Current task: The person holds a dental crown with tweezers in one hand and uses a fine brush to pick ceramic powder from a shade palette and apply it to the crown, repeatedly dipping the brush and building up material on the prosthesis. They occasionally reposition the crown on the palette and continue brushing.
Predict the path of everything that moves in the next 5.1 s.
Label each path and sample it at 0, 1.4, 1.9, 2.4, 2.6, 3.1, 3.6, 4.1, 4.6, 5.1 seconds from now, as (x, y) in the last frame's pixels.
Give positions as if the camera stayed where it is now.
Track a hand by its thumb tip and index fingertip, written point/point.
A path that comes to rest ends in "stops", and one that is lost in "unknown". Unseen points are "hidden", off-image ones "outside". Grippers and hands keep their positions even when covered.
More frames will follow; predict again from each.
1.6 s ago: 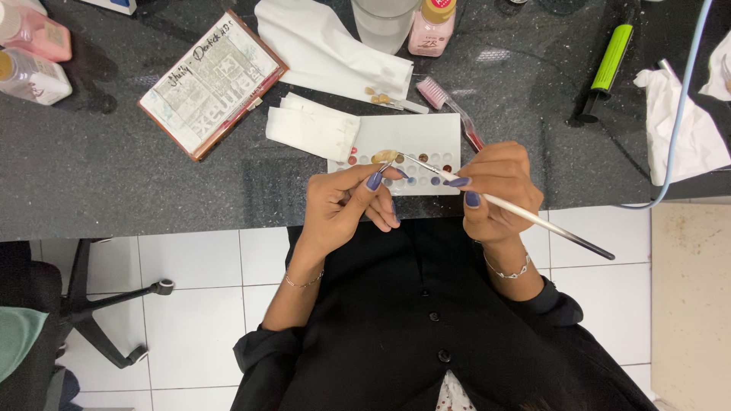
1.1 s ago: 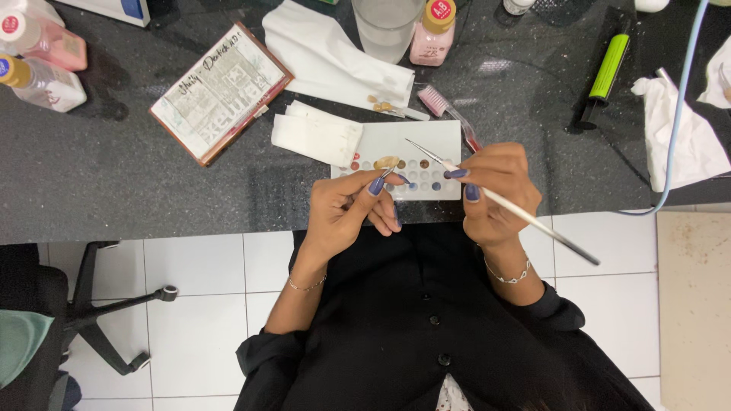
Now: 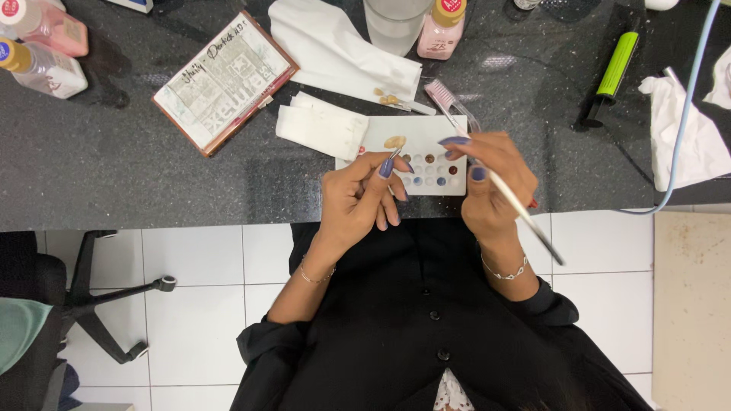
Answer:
fine white brush with black end: (500, 185) (631, 40) (547, 27) (485, 18) (464, 15) (450, 28) (454, 24) (456, 26) (465, 21) (475, 26)
right hand: (475, 164)/(460, 146) (569, 47)/(559, 47) unknown

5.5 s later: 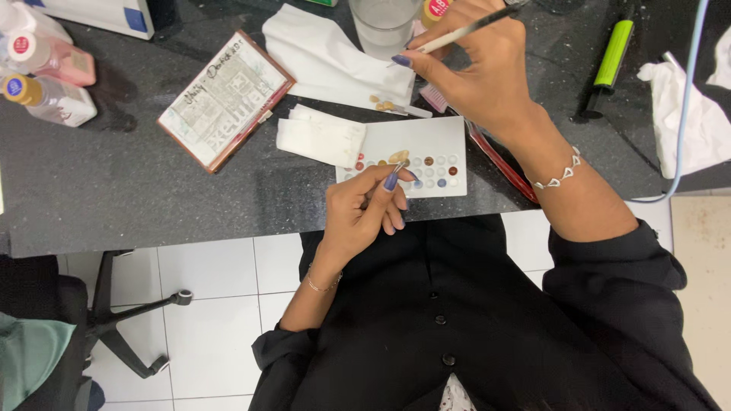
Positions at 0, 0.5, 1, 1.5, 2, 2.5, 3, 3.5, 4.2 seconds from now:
fine white brush with black end: (457, 34) (465, 32) (543, 30) (457, 37) (523, 89) (599, 149) (525, 162) (524, 174) (535, 160)
right hand: (413, 57)/(426, 52) (425, 41)/(431, 39) (469, 21)/(468, 17) (410, 45)/(420, 48) (517, 24)/(521, 21) (576, 139)/(551, 126) (470, 143)/(488, 136) (482, 152)/(488, 145) (498, 136)/(495, 123)

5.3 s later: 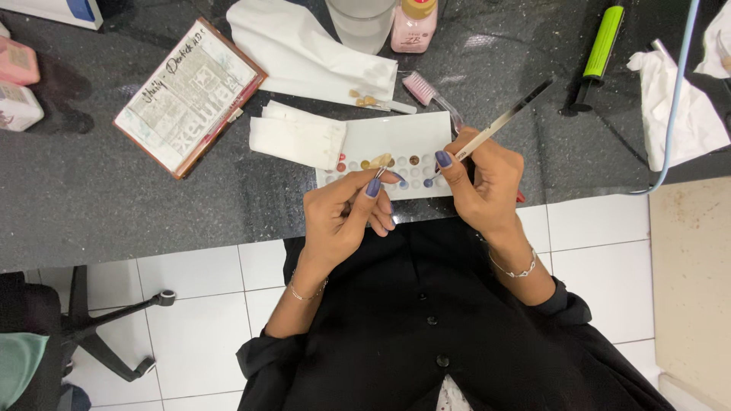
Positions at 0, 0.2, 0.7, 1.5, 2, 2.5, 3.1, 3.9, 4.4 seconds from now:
fine white brush with black end: (491, 130) (490, 132) (495, 134) (492, 135) (550, 152) (562, 156) (540, 173) (501, 204) (508, 202)
right hand: (439, 154)/(445, 157) (439, 154)/(445, 157) (438, 156)/(444, 157) (436, 156)/(442, 159) (467, 154)/(467, 160) (480, 155)/(474, 158) (489, 166)/(482, 160) (458, 190)/(456, 180) (476, 192)/(461, 179)

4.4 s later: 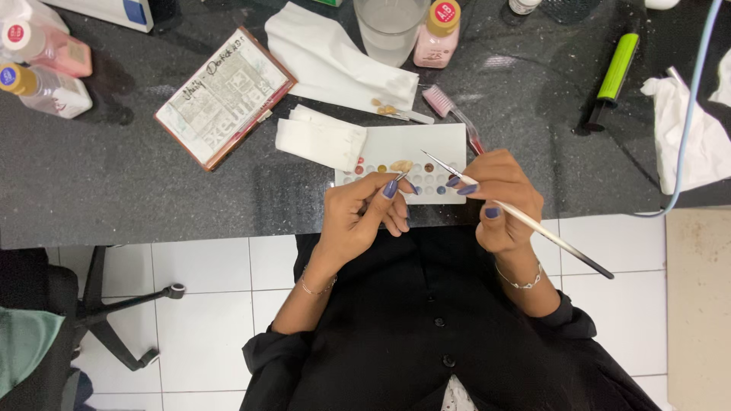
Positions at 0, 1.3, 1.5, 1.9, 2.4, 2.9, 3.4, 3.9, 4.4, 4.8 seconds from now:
fine white brush with black end: (517, 215) (495, 211) (496, 210) (502, 210) (512, 204) (513, 201) (517, 203) (522, 198) (518, 200) (527, 191)
curved metal tweezers: (389, 188) (371, 187) (368, 181) (361, 190) (366, 176) (371, 178) (373, 181) (381, 185) stops
beige dental crown: (402, 166) (380, 164) (377, 157) (365, 150) (373, 151) (374, 150) (376, 153) (387, 159) stops
left hand: (392, 184)/(410, 188) (371, 183)/(390, 193) (367, 178)/(386, 191) (357, 171)/(379, 183) (368, 173)/(385, 182) (372, 174)/(389, 179) (374, 177)/(389, 183) (386, 184)/(399, 183) stops
right hand: (486, 203)/(472, 190) (471, 199)/(461, 186) (470, 201)/(459, 186) (476, 197)/(463, 184) (483, 188)/(473, 177) (484, 184)/(473, 173) (489, 188)/(476, 175) (490, 183)/(486, 166) (489, 181)/(481, 170) (497, 171)/(490, 160)

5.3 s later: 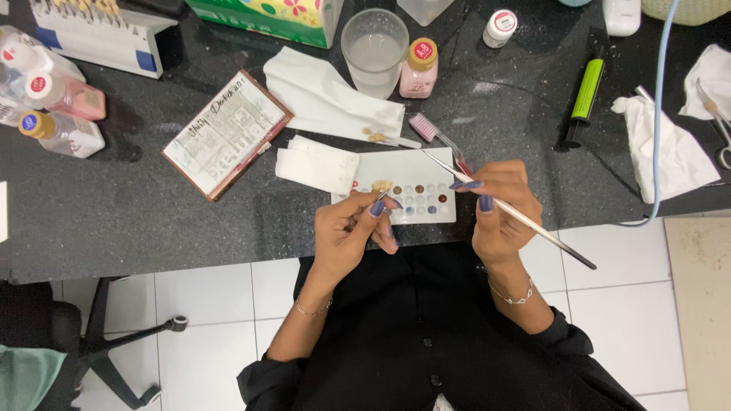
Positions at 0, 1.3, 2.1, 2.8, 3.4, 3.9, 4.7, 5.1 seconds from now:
fine white brush with black end: (509, 210) (480, 225) (477, 221) (473, 214) (624, 317) (486, 202) (483, 227) (472, 218)
curved metal tweezers: (375, 208) (407, 209) (401, 207) (390, 205) (379, 205) (382, 205) (390, 211) (377, 211)
beige dental crown: (382, 185) (389, 169) (383, 167) (353, 168) (354, 158) (365, 152) (377, 165) (384, 168)
left hand: (378, 204)/(394, 205) (259, 259)/(270, 227) (387, 199)/(385, 193) (386, 197)/(386, 190) (375, 193)/(380, 185) (379, 195)/(382, 180) (387, 201)/(390, 193) (379, 204)/(381, 195)
right hand: (482, 195)/(475, 185) (415, 219)/(462, 209) (413, 223)/(459, 211) (410, 224)/(457, 202) (570, 343)/(585, 299) (462, 183)/(465, 175) (466, 228)/(458, 209) (430, 218)/(456, 221)

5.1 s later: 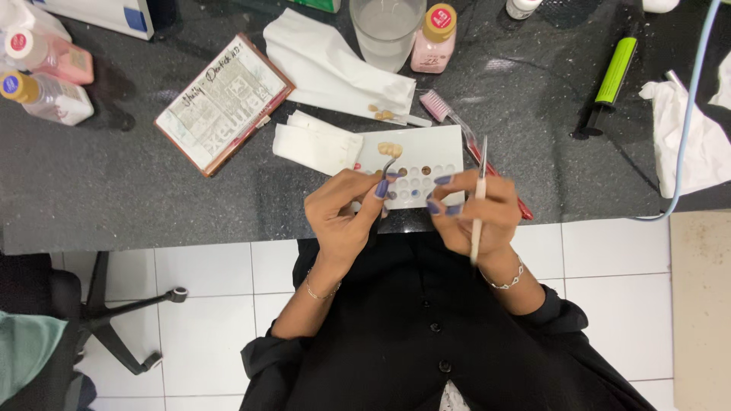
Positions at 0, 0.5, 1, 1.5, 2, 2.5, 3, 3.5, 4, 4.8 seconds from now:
fine white brush with black end: (479, 205) (471, 198) (466, 204) (508, 175) (489, 174) (584, 217) (523, 227) (519, 240) (536, 270) (524, 270)
curved metal tweezers: (380, 194) (390, 214) (411, 222) (459, 234) (423, 221) (321, 157) (327, 158) (329, 151) stops
beige dental crown: (389, 150) (406, 176) (432, 191) (523, 164) (520, 190) (411, 174) (403, 197) (407, 188) (399, 196) (397, 198)
left hand: (383, 186)/(385, 177) (389, 203)/(376, 181) (407, 217)/(373, 207) (407, 247)/(433, 250) (417, 237)/(425, 229) (298, 164)/(343, 160) (317, 155)/(345, 168) (317, 138)/(346, 155) stops
right hand: (434, 204)/(461, 208) (411, 220)/(456, 205) (432, 213)/(457, 195) (509, 193)/(508, 175) (475, 216)/(492, 192) (555, 221)/(577, 194) (485, 222)/(482, 206) (483, 229)/(476, 219) (480, 247)/(470, 240) (465, 253)/(453, 237)

